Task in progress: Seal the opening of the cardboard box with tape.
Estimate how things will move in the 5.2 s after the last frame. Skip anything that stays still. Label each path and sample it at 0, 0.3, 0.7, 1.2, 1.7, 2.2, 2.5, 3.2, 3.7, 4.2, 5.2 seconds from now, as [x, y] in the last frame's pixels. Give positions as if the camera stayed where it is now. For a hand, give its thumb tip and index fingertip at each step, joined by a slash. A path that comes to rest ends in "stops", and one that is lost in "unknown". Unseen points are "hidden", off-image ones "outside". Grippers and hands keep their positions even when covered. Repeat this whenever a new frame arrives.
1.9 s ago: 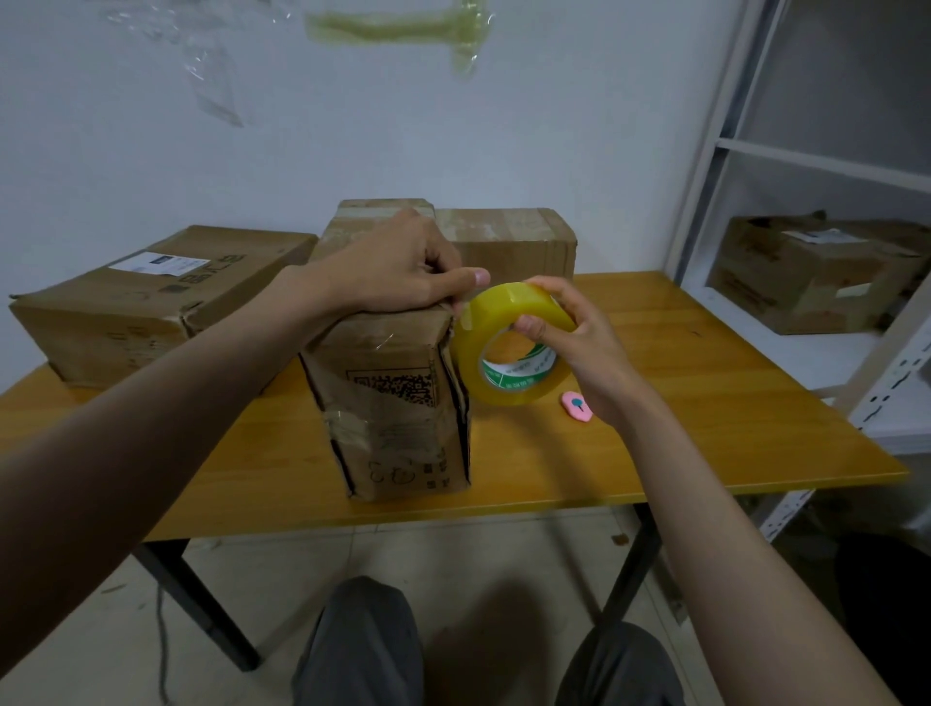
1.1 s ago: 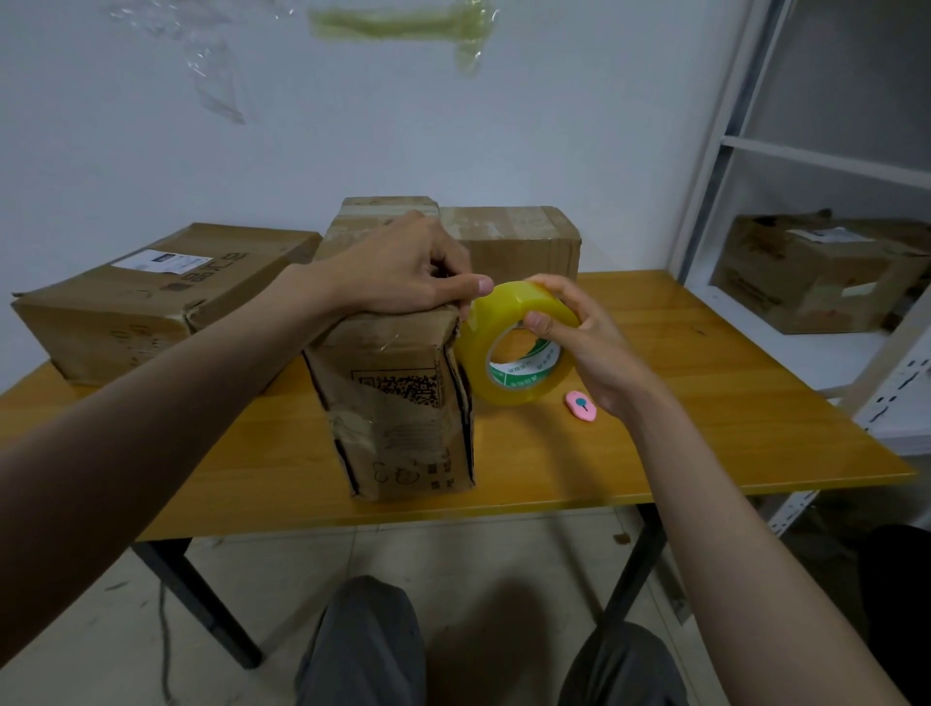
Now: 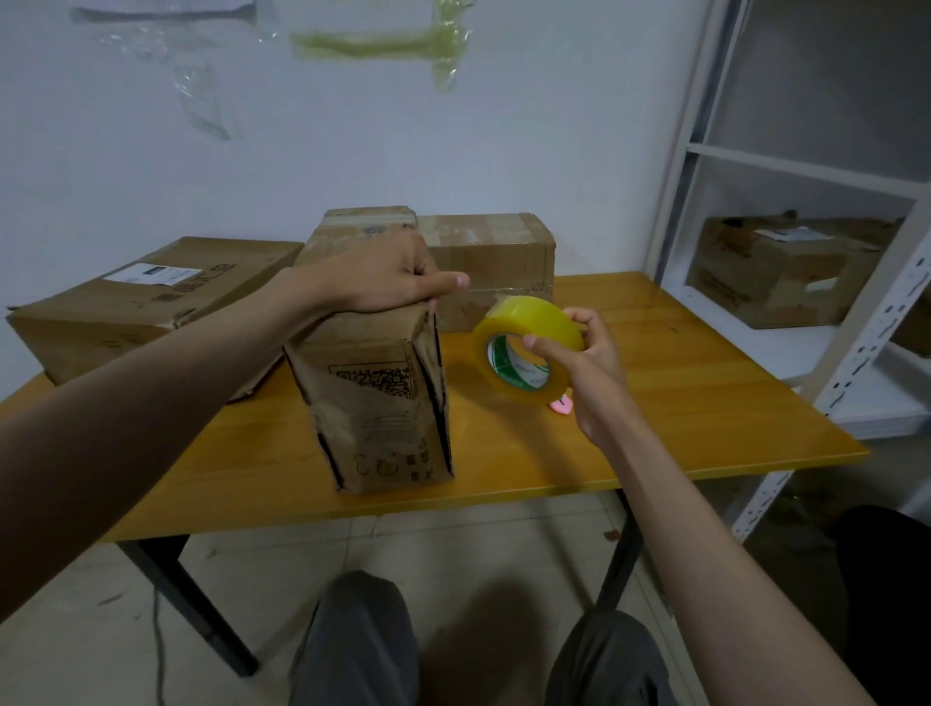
worn cardboard box with QR code: [371, 357] [355, 352] [341, 352] [406, 365] [405, 361] [376, 365] stops
yellow packing tape roll: [527, 346] [516, 348] [493, 338] [526, 330] [530, 339] [525, 350] [521, 390] [532, 392] [530, 398] [531, 400] [525, 391]
left hand: [473, 277]/[424, 320] [423, 256]/[389, 301] [289, 263]/[298, 323] [361, 323]/[370, 350] [446, 441]/[416, 345] [408, 409]/[388, 350] [483, 346]/[473, 328] [525, 361]/[525, 360] [514, 345]/[524, 352] [536, 349]/[535, 351] [481, 363]/[450, 302]
right hand: [521, 342]/[550, 318] [513, 333]/[516, 331] [477, 324]/[495, 330] [502, 326]/[533, 332] [509, 337]/[535, 342] [509, 355]/[535, 345] [491, 415]/[527, 394] [495, 412]/[534, 374] [524, 401]/[521, 384] [529, 372]/[533, 370] [538, 356]/[537, 361]

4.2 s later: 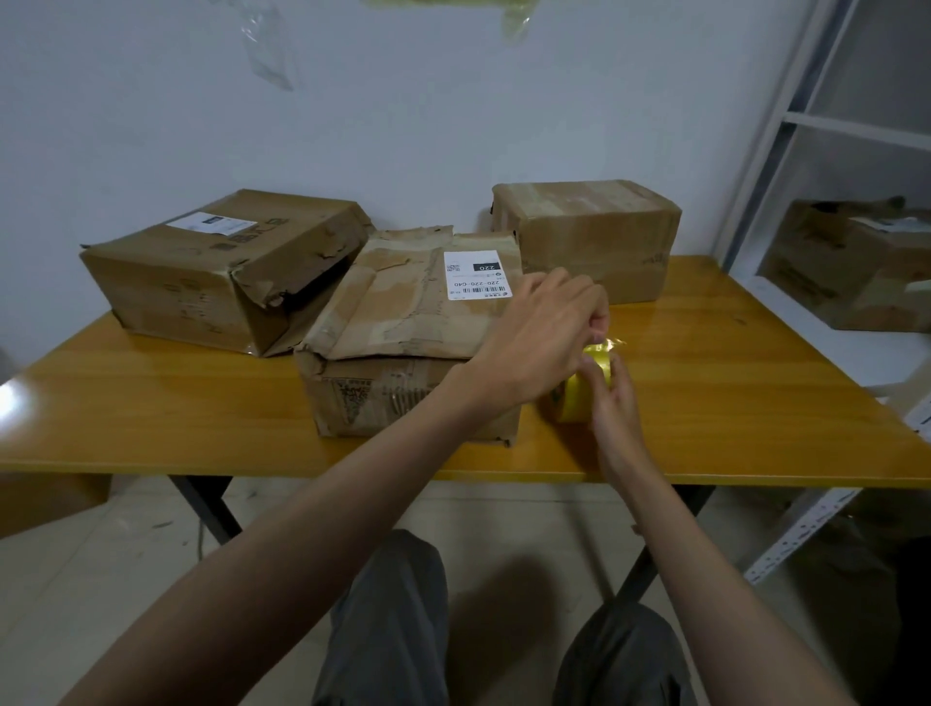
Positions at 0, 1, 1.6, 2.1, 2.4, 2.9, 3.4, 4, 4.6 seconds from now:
worn cardboard box with QR code: [410, 332] [418, 332] [417, 350] [429, 354] [424, 350] [413, 337] stops
left hand: [594, 326]/[594, 329] [531, 337]/[504, 270] [486, 367]/[456, 308] [547, 310]/[495, 279] [522, 330]/[520, 261] [580, 327]/[584, 312] [595, 304]/[598, 318] [579, 305]/[580, 309] [576, 340]/[577, 330]
right hand: [582, 352]/[586, 349] [594, 335]/[592, 341] [600, 335]/[603, 336] [603, 340]/[604, 342] [600, 331]/[604, 343] [603, 324]/[606, 348] [600, 327]/[610, 351] [583, 351]/[622, 312] [581, 363]/[622, 328]

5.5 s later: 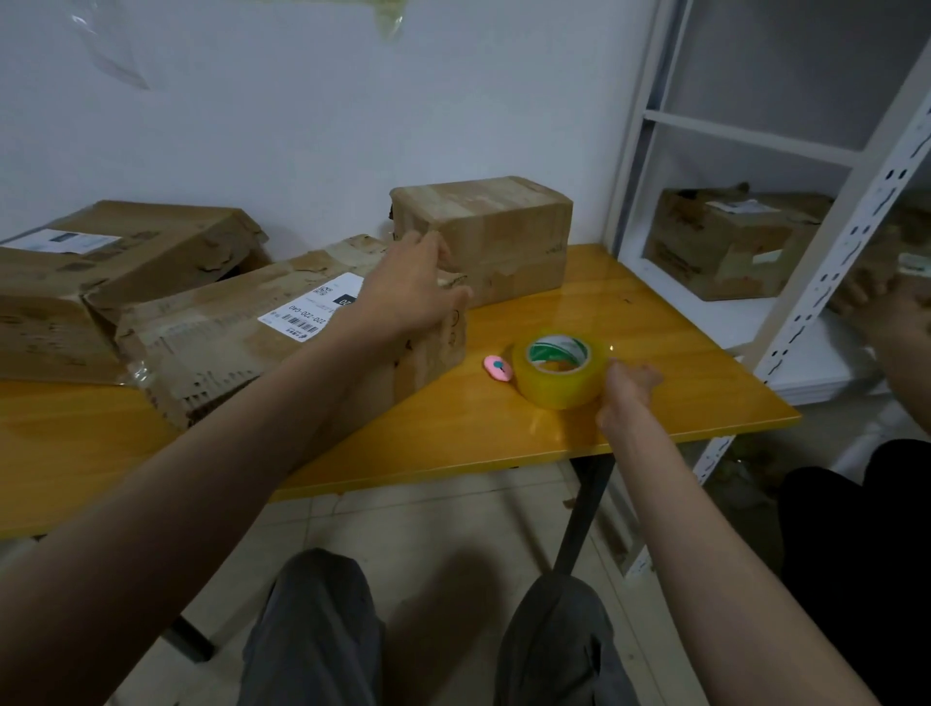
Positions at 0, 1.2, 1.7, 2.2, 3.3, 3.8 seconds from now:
worn cardboard box with QR code: [291, 342] [284, 372] [300, 376] [290, 373] [242, 389] [274, 386]
left hand: [472, 287]/[446, 251] [418, 257]/[391, 264] [392, 251]/[357, 247] [405, 270]/[400, 277] [267, 408]/[275, 325] [177, 321]/[165, 292]
right hand: [612, 361]/[645, 364] [410, 283]/[413, 270] [414, 286]/[418, 261] [420, 284]/[422, 265] [323, 294]/[336, 276] [314, 290]/[326, 268]

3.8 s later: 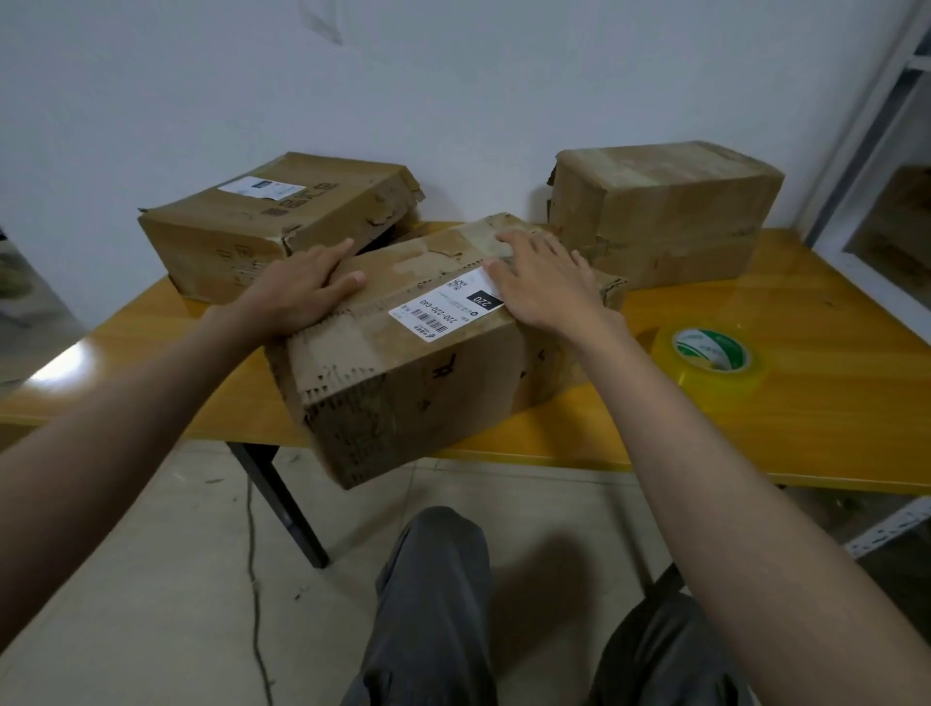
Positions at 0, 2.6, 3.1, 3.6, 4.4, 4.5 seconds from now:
worn cardboard box with QR code: [436, 346] hidden [480, 313] [492, 273] [456, 298] [457, 295]

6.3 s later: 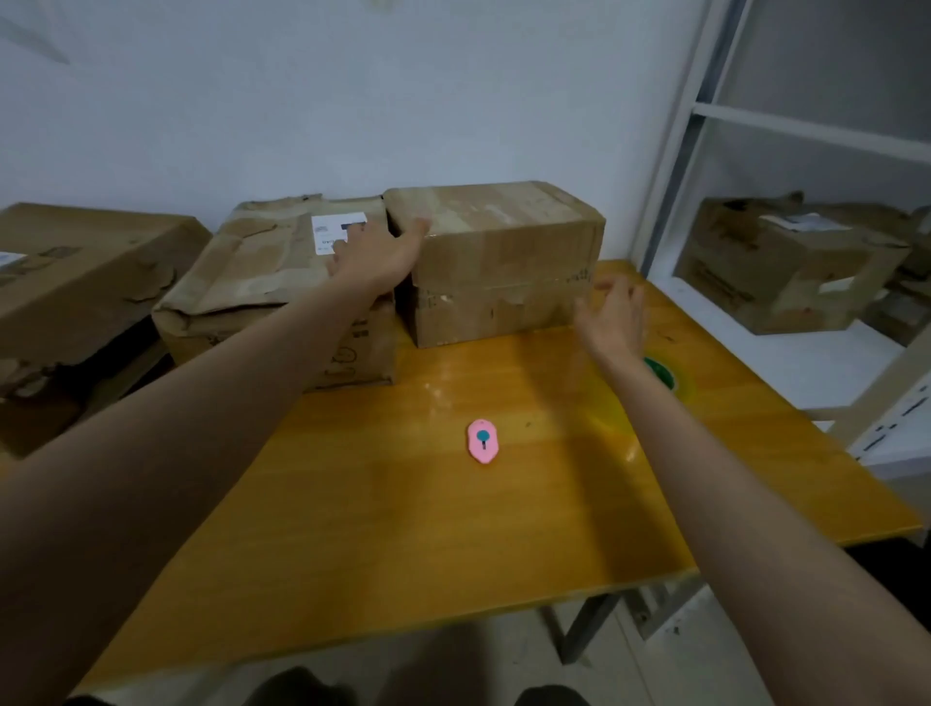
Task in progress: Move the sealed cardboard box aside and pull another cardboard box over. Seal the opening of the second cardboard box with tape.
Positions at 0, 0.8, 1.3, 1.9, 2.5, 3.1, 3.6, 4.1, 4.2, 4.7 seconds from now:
cardboard box with open flap: [498, 259] [509, 241] [538, 269] [550, 254] [488, 209] [150, 498] [331, 404] [320, 435] stops
yellow packing tape roll: [652, 389] [652, 389] [652, 389] [652, 389] [652, 389] [652, 389] [642, 395] [618, 439] [609, 469] [587, 533]
left hand: [425, 208]/[386, 244] [438, 264]/[383, 193] [464, 314]/[429, 265] [527, 217]/[462, 203] [339, 143]/[267, 122] outside [281, 449]/[128, 400] [382, 456]/[331, 405] [466, 493]/[454, 462] [561, 508]/[521, 456]
right hand: [580, 297]/[598, 284] [594, 247]/[605, 242] [622, 324]/[611, 321] [658, 213]/[634, 229] [686, 165]/[692, 161] [344, 470]/[431, 390] [580, 410]/[617, 374] [592, 481]/[614, 438] [586, 519]/[608, 488] [572, 599]/[584, 531]

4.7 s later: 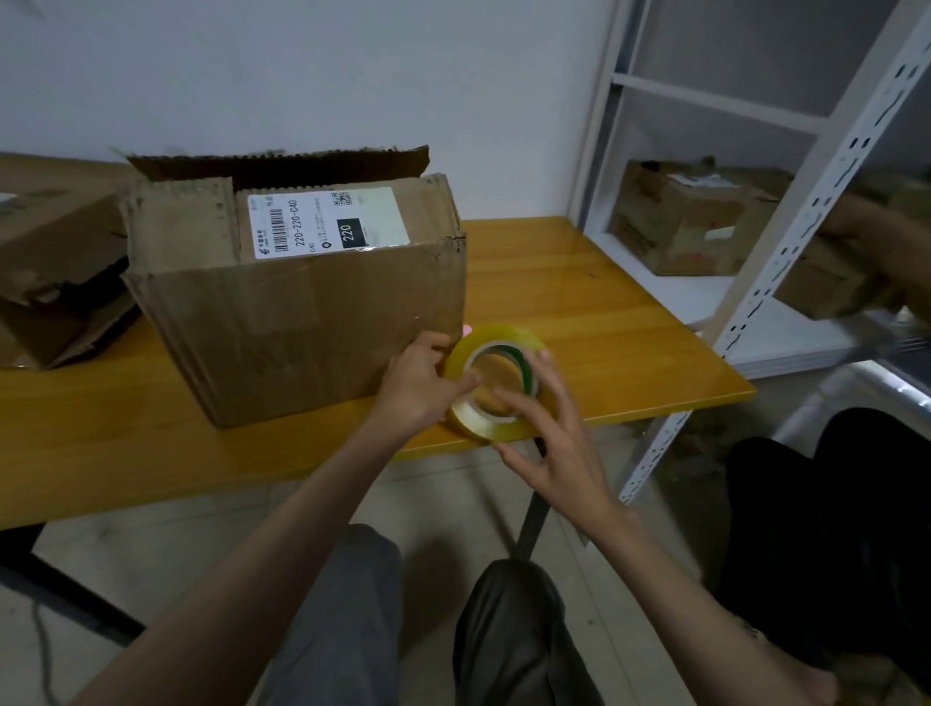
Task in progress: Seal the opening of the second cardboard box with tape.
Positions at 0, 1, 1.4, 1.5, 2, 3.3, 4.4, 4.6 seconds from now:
yellow packing tape roll: [499, 381] [524, 375] [507, 381] [503, 380] [522, 361] [492, 389] [475, 378] [475, 376]
left hand: [482, 369]/[455, 339] [501, 340]/[512, 338] [482, 368]/[476, 344] [471, 360]/[473, 334] [504, 308]/[498, 268] [498, 281]/[501, 281] [488, 363]/[491, 268] [488, 358]/[492, 265]
right hand: [491, 436]/[500, 386] [486, 413]/[533, 390] [460, 424]/[519, 395] [456, 418]/[514, 393] [486, 363]/[526, 357] [489, 356]/[474, 363] [519, 327]/[502, 323] [481, 336]/[465, 325]

